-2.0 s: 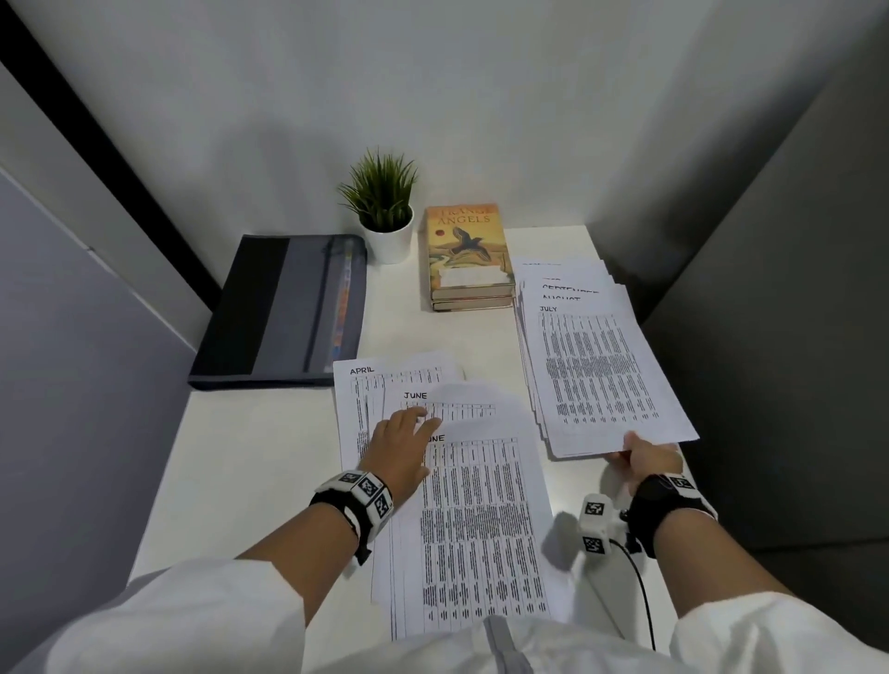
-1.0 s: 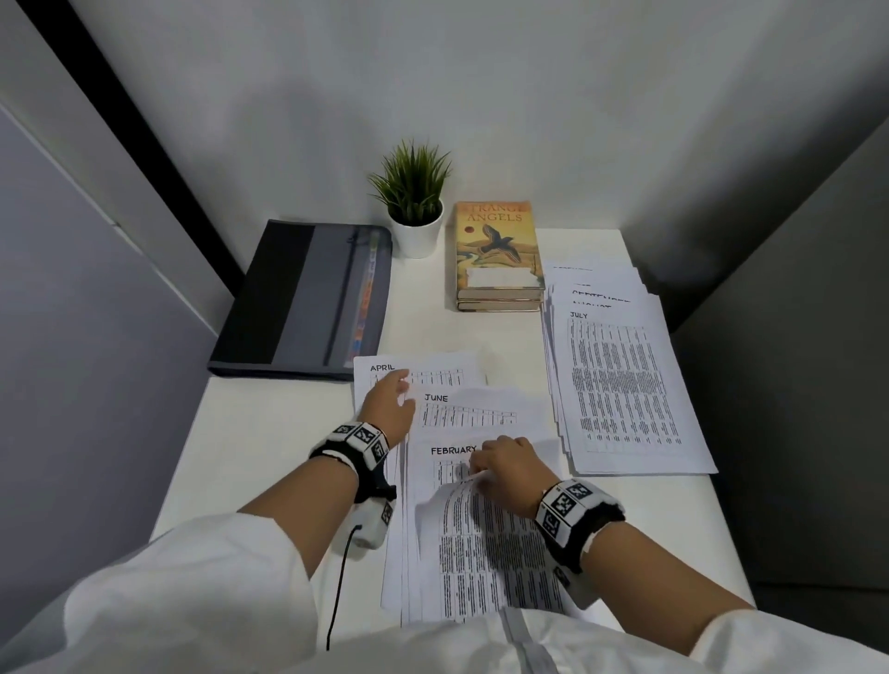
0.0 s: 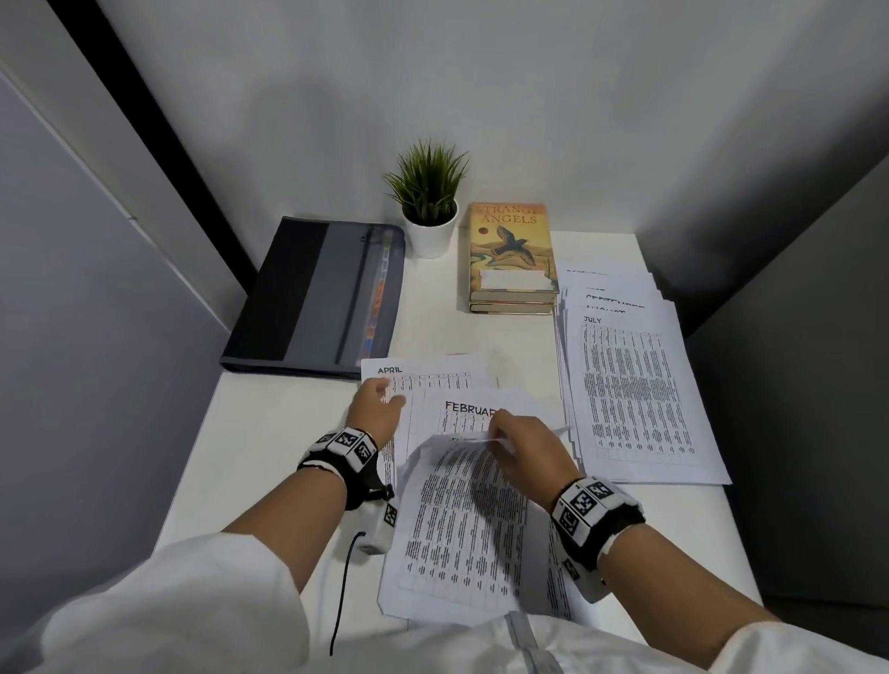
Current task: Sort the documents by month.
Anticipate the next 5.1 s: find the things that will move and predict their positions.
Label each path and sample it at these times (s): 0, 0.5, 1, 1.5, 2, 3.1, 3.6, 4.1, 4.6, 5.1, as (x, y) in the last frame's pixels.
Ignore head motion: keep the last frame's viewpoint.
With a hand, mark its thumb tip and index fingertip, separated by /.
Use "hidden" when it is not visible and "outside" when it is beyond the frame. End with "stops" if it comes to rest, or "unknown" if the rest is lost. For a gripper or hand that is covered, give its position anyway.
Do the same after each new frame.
June printed sheets: (467, 525) (461, 530) (459, 535) (458, 534) (458, 532) (467, 518) (450, 411) (600, 508) (508, 562) (502, 571)
stack of mixed month sheets: (465, 422) (456, 431) (456, 427) (456, 426) (458, 426) (465, 418) (479, 527) (479, 527) (468, 484) (469, 492)
left hand: (400, 395)/(391, 382) (433, 420)/(431, 420) (421, 418)/(408, 398) (429, 395)/(424, 424) (439, 409)/(430, 434) (444, 409)/(447, 424) (431, 443)/(428, 441) (445, 448)/(432, 452) (463, 461)/(456, 450) (451, 451)/(441, 457)
right hand: (489, 443)/(491, 441) (494, 450)/(484, 443) (497, 460)/(486, 449) (499, 461)/(484, 449) (494, 458)/(484, 447) (493, 423)/(489, 429) (513, 340)/(516, 340) (600, 387)/(595, 379) (503, 485)/(494, 481) (505, 500)/(496, 494)

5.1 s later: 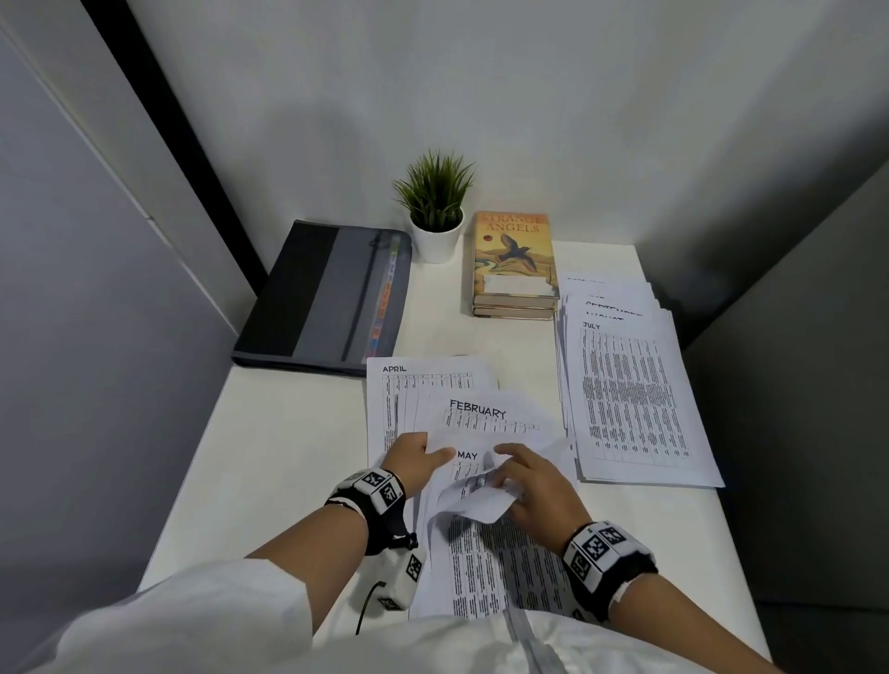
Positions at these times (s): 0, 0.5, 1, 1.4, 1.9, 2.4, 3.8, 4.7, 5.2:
June printed sheets: (500, 563) (498, 559) (498, 562) (498, 561) (498, 560) (496, 554) (489, 329) (506, 323) (498, 272)
stack of mixed month sheets: (469, 484) (471, 483) (474, 484) (473, 483) (472, 481) (472, 478) (500, 525) stops
left hand: (453, 447)/(442, 453) (447, 446)/(434, 463) (451, 444)/(443, 462) (456, 436)/(440, 462) (456, 438)/(447, 460) (456, 446)/(457, 435) (447, 297)/(439, 299) (444, 332)/(442, 314) (440, 298)/(438, 299)
right hand: (504, 495)/(496, 488) (503, 496)/(493, 489) (501, 499)/(493, 491) (503, 499)/(494, 489) (499, 499)/(492, 490) (492, 493)/(485, 485) (510, 261)/(502, 242) (544, 364)/(539, 349) (533, 368)/(531, 377)

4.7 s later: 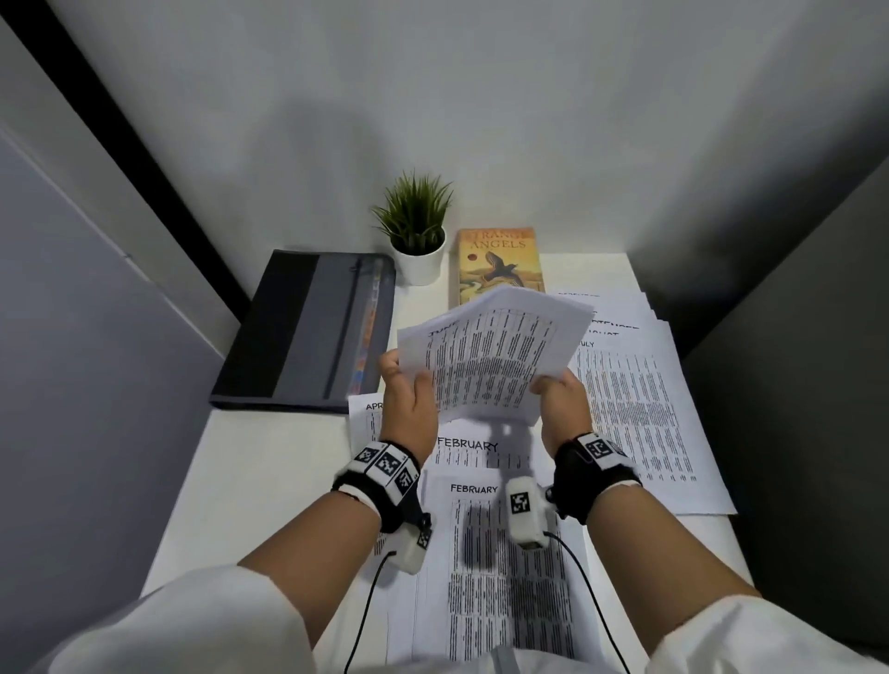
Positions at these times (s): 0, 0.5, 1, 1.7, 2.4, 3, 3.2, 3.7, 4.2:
June printed sheets: (489, 354) (476, 300) (647, 417) (642, 430) stops
left hand: (424, 368)/(418, 352) (417, 333)/(416, 332) (480, 558)/(460, 463) (461, 528)/(453, 477) (452, 482)/(447, 492) (442, 474)/(448, 470) (427, 479)/(430, 461) (437, 468)/(433, 463) (446, 485)/(430, 494)
right hand: (534, 393)/(527, 377) (522, 398)/(522, 405) (670, 503)/(665, 511) (662, 498)/(654, 532) (499, 511)/(498, 526) (485, 509)/(486, 509) (475, 514)/(473, 509) (473, 521)/(475, 514) (482, 527)/(483, 520)

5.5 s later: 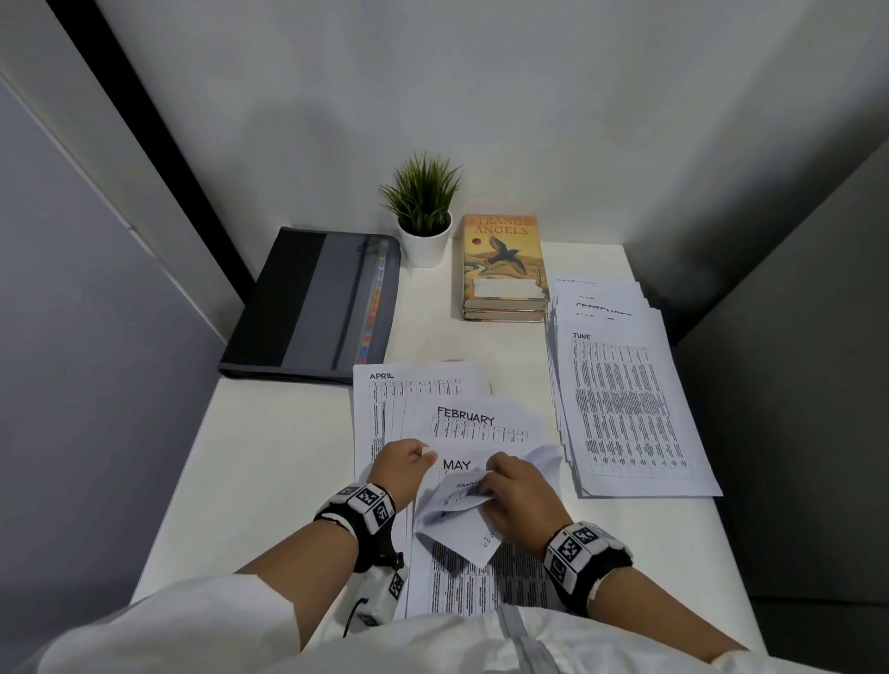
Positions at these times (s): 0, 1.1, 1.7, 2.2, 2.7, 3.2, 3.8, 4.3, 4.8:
left hand: (433, 452)/(418, 467) (461, 449)/(445, 444) (449, 440)/(450, 451) (438, 448)/(433, 448) (437, 450)/(421, 463) (440, 457)/(442, 469) (415, 415)/(394, 407) (429, 426)/(426, 430) (442, 439)/(437, 429)
right hand: (490, 506)/(485, 499) (484, 483)/(476, 487) (484, 458)/(483, 456) (478, 481)/(480, 467) (481, 487)/(483, 478) (483, 484)/(478, 467) (486, 459)/(484, 460) (475, 438)/(471, 430) (473, 453)/(466, 436)

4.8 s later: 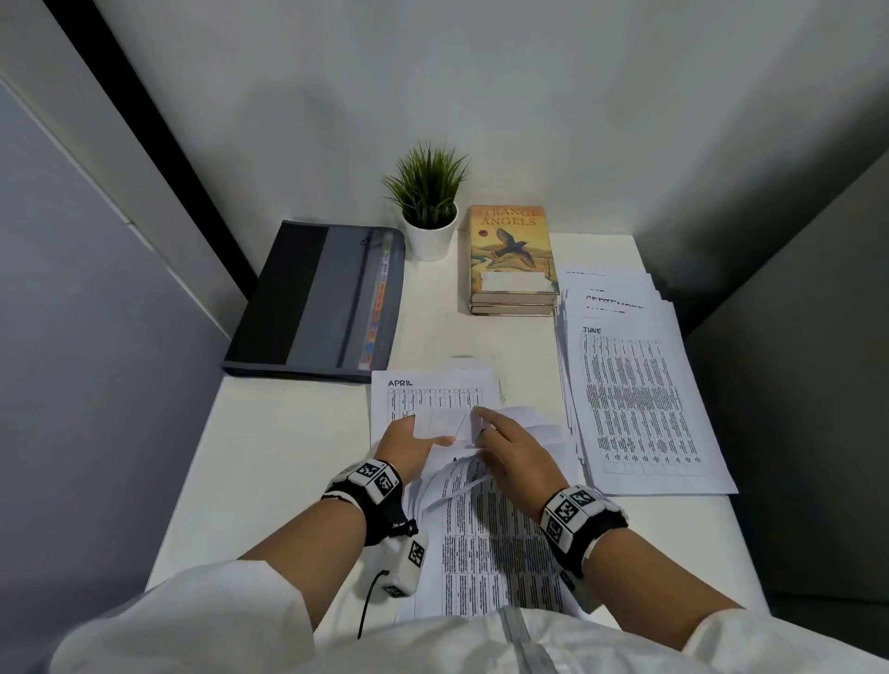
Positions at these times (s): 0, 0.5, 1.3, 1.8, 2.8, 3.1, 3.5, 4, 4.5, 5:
May printed sheets: hidden (473, 432) (492, 428) (497, 526) (495, 302) (504, 310) (500, 340) (499, 320) (637, 383) (640, 429)
left hand: (451, 438)/(446, 427) (452, 434)/(446, 429) (451, 416)/(442, 418) (449, 398)/(444, 411) (417, 261)/(402, 242) (433, 323)/(404, 292) (435, 339)/(421, 324) (432, 340)/(413, 318) (479, 442)/(467, 425) (420, 439)/(413, 431)
right hand: (483, 453)/(476, 435) (486, 461)/(484, 457) (493, 454)/(483, 450) (498, 404)/(498, 404) (540, 275)/(545, 262) (538, 314)/(543, 302) (528, 364)/(529, 347) (531, 353)/(528, 339) (690, 411)/(682, 407) (696, 443)/(693, 443)

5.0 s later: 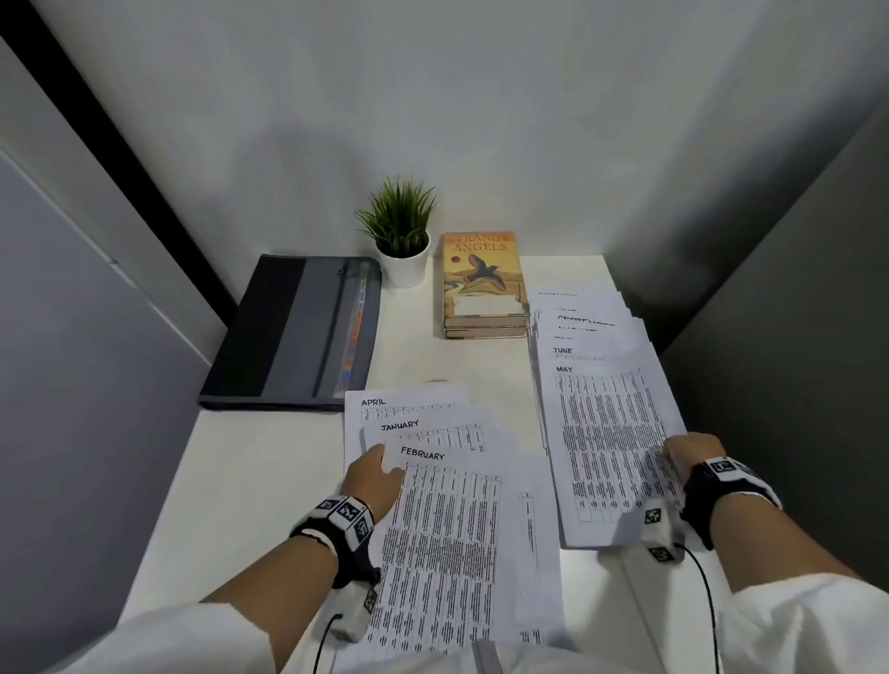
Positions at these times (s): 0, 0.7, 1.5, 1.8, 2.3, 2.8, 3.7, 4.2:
April printed sheet: (386, 409) (386, 409) (386, 409) (386, 409) (386, 409) (413, 418) (431, 399) (473, 564)
stack of mixed month sheets: (451, 542) (459, 552) (454, 545) (453, 544) (456, 535) (454, 540) (447, 449) (447, 449)
left hand: (396, 464)/(390, 456) (406, 502)/(413, 508) (407, 478)/(406, 484) (383, 457)/(388, 439) (394, 462)/(415, 459) (380, 413)/(368, 426) (342, 329)/(340, 325) (420, 493)/(440, 482)
right hand: (672, 456)/(670, 457) (461, 476)/(446, 471) (461, 472)/(456, 464) (461, 482)/(459, 482) (460, 442)/(443, 424) (451, 444)/(449, 442) (557, 350)/(546, 330) (467, 476)/(468, 469)

